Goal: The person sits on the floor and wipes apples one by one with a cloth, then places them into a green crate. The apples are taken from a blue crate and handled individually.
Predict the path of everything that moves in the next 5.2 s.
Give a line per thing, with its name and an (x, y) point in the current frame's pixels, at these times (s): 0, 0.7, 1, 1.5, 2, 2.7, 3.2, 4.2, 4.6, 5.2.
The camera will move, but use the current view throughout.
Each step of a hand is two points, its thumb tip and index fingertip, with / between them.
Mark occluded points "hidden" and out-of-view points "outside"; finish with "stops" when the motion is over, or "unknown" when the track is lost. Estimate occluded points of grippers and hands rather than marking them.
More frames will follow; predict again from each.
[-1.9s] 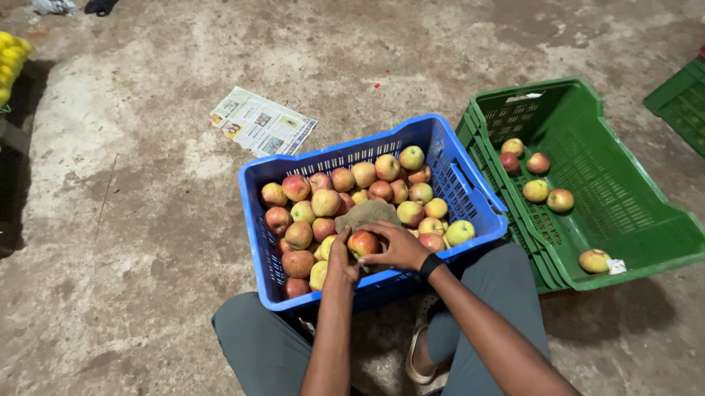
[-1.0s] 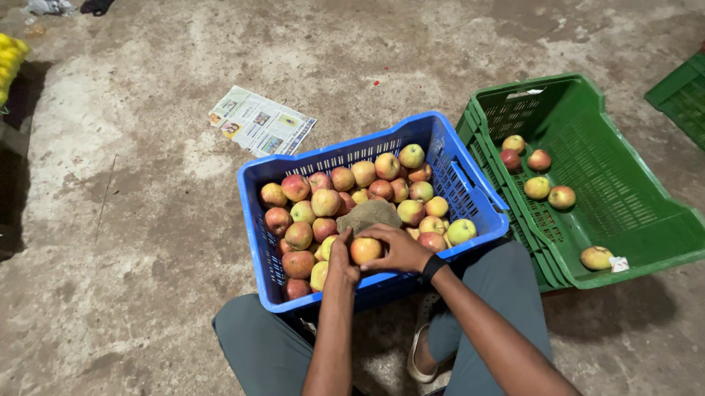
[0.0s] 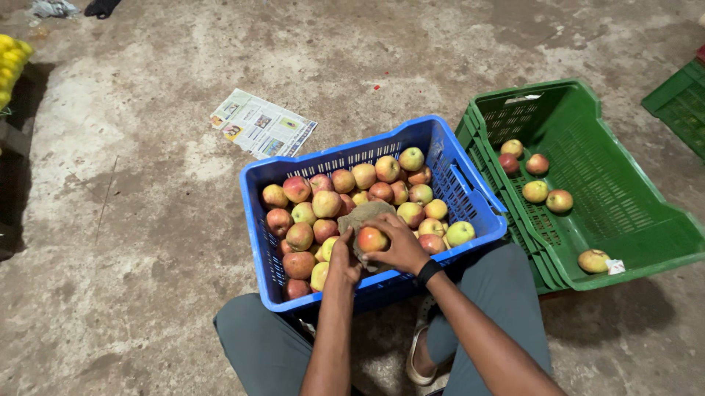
red-yellow apple: (371, 239) (372, 220) (370, 218) (367, 223) (371, 223) (376, 211) (560, 180) (571, 249) stops
yellow-green apple with red blush: (410, 215) (410, 215) (410, 215) (410, 215) (410, 215) (410, 215) (410, 215) (407, 216) (409, 213) (355, 212)
left hand: (350, 225)/(364, 222) (342, 213)/(361, 209) (343, 214)/(363, 210) (343, 212)/(363, 209) (345, 213)/(362, 208) stops
right hand: (365, 257)/(365, 223) (367, 235)/(374, 203) (366, 236)/(371, 203) (365, 243)/(372, 206) (366, 245)/(367, 205) (373, 228)/(383, 196) (541, 187)/(572, 171) (407, 229)/(403, 202) (406, 224)/(403, 199) (357, 229)/(349, 198)

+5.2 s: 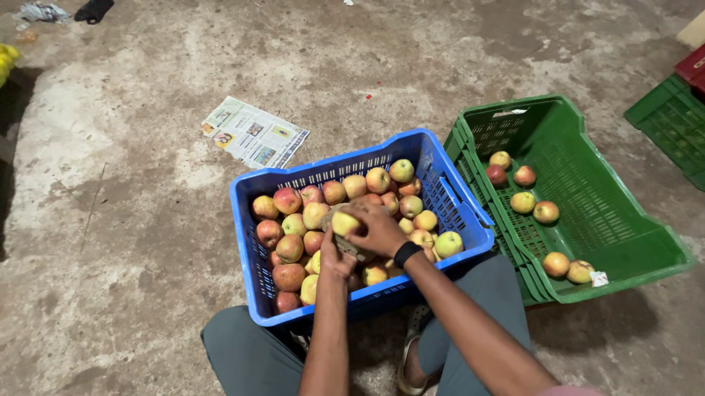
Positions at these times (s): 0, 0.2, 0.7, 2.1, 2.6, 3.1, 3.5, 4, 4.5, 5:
grey-brown cloth: (346, 233) (345, 223) (350, 228) (351, 218) (351, 220) (355, 243) (356, 241) (360, 234) (359, 239) (351, 225)
yellow-green apple with red blush: (346, 223) (348, 226) (351, 224) (350, 237) (353, 236) (351, 223) (357, 211) (347, 232) (358, 219) (355, 231)
right hand: (348, 239)/(340, 208) (346, 246)/(341, 212) (346, 241)/(346, 208) (346, 246)/(347, 214) (354, 251)/(350, 222) (356, 243)/(355, 206) (360, 233)/(355, 198) (359, 248)/(332, 224) (360, 226)/(351, 203) (353, 242)/(354, 211)

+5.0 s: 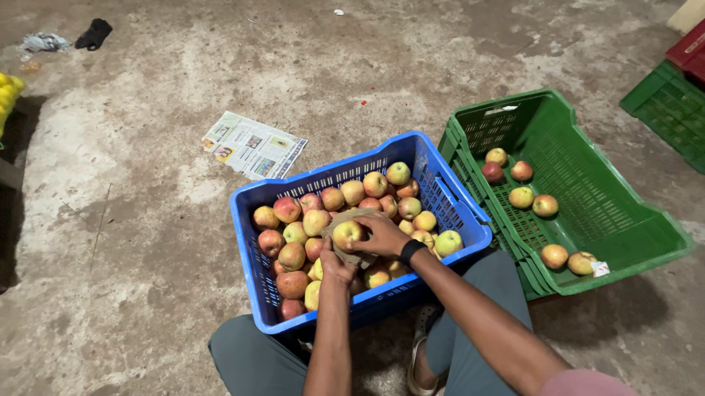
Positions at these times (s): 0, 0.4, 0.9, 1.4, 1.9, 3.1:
yellow-green apple with red blush: (348, 235) (351, 237) (353, 251) (350, 235) (352, 231) (350, 229)
right hand: (349, 247)/(349, 217) (350, 255)/(350, 221) (360, 268)/(350, 236) (351, 252)/(350, 220) (351, 248)/(354, 217) (346, 242)/(353, 215)

